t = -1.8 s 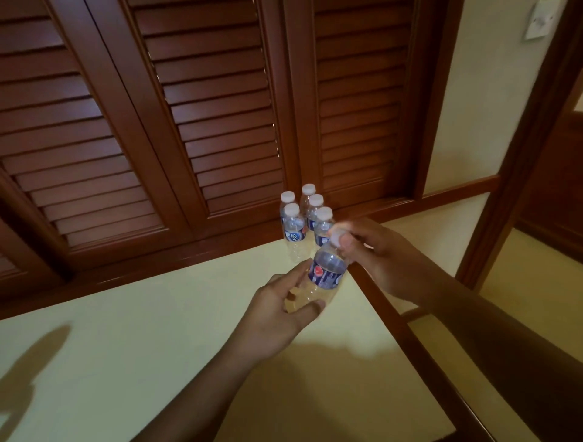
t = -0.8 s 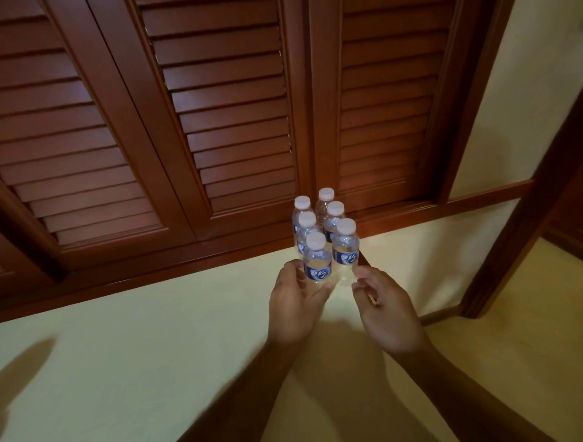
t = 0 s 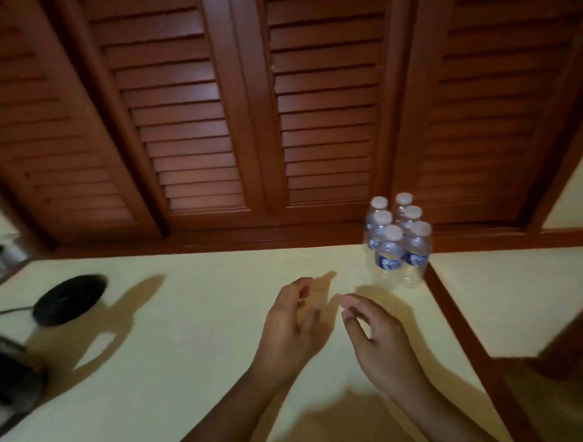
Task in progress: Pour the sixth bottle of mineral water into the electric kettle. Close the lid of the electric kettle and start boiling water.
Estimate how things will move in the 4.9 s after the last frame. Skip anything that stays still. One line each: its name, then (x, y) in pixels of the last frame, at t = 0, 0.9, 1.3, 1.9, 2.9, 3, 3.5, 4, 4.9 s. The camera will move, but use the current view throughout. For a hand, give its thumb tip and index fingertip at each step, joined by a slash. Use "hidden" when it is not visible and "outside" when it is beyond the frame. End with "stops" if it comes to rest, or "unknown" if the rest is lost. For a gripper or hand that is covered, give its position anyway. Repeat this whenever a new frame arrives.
stainless steel electric kettle: (16, 383) (16, 383) (16, 383) (22, 374) (46, 366) (43, 369) (56, 365) (45, 368) (83, 269)
left hand: (318, 302)/(313, 278) outside outside outside outside outside outside outside outside
right hand: (347, 316)/(338, 301) outside outside outside outside outside outside outside (65, 271)/(56, 266)

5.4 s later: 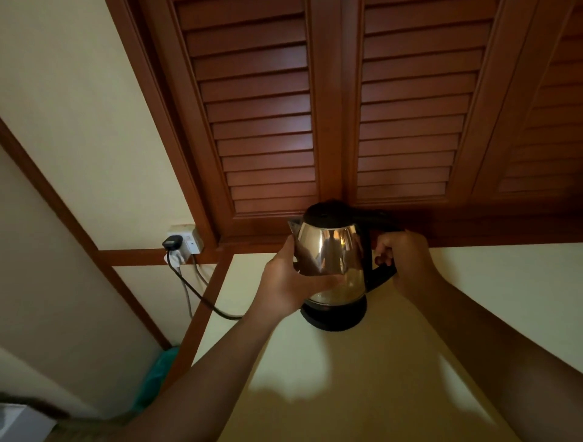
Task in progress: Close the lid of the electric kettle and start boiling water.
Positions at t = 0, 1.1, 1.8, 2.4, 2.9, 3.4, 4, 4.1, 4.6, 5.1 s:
stainless steel electric kettle: (332, 258) (327, 253) (327, 257) (324, 262) (326, 265) (328, 267) (325, 271) (325, 272) (323, 277) (329, 276)
left hand: (341, 281)/(315, 245) (332, 273)/(310, 257) (332, 272)/(309, 264) (330, 277)/(308, 269) (331, 282)/(312, 273) (332, 283)/(314, 274) (330, 296)/(310, 289) (328, 297)/(310, 287) (333, 306)/(311, 273) (335, 302)/(321, 275)
right hand: (377, 251)/(377, 247) (372, 248)/(370, 240) (372, 249)/(376, 245) (368, 224)/(381, 242) (374, 217)/(373, 241) (379, 223)/(381, 250) (373, 225)/(376, 257) (375, 226)/(378, 260) (370, 230)/(374, 260) (381, 233)/(380, 263)

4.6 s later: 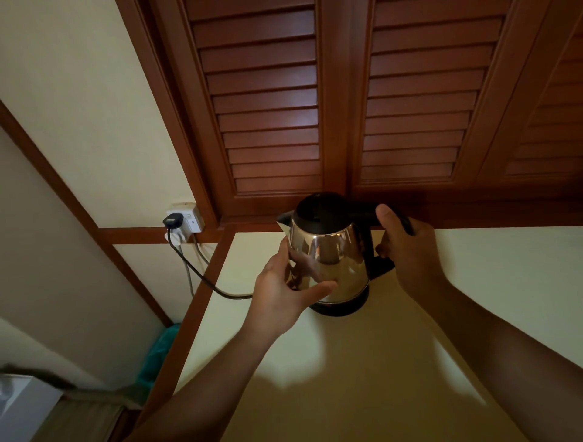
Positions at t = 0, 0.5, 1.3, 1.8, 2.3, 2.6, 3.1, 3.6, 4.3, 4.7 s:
left hand: (338, 282)/(316, 249) (340, 278)/(327, 251) (349, 283)/(315, 231) (349, 286)/(319, 235) (342, 291)/(314, 237) (341, 291)/(315, 243) (336, 282)/(316, 240) (351, 282)/(312, 229) (323, 298)/(307, 256) (324, 300)/(309, 256)
right hand: (378, 206)/(381, 236) (390, 209)/(387, 240) (400, 210)/(398, 239) (402, 212)/(401, 247) (391, 216)/(389, 244) (392, 215)/(392, 244) (369, 232)/(386, 199) (347, 232)/(355, 196) (324, 291)/(370, 254) (332, 287)/(374, 248)

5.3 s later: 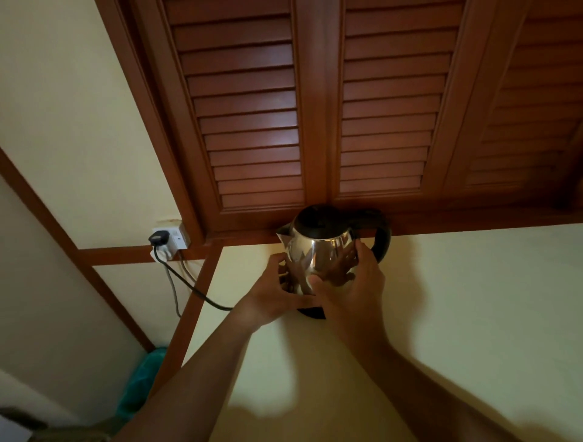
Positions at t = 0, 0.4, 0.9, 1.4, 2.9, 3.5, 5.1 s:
left hand: (324, 302)/(298, 257) (334, 301)/(295, 244) (323, 303)/(305, 254) (321, 299)/(301, 248) (315, 301)/(294, 264) (311, 304)/(296, 269) (293, 315)/(282, 270)
right hand: (309, 277)/(349, 244) (369, 269)/(384, 252) (367, 274)/(370, 255) (365, 276)/(369, 257) (374, 269)/(376, 252) (386, 260)/(402, 232) (362, 325)/(363, 295)

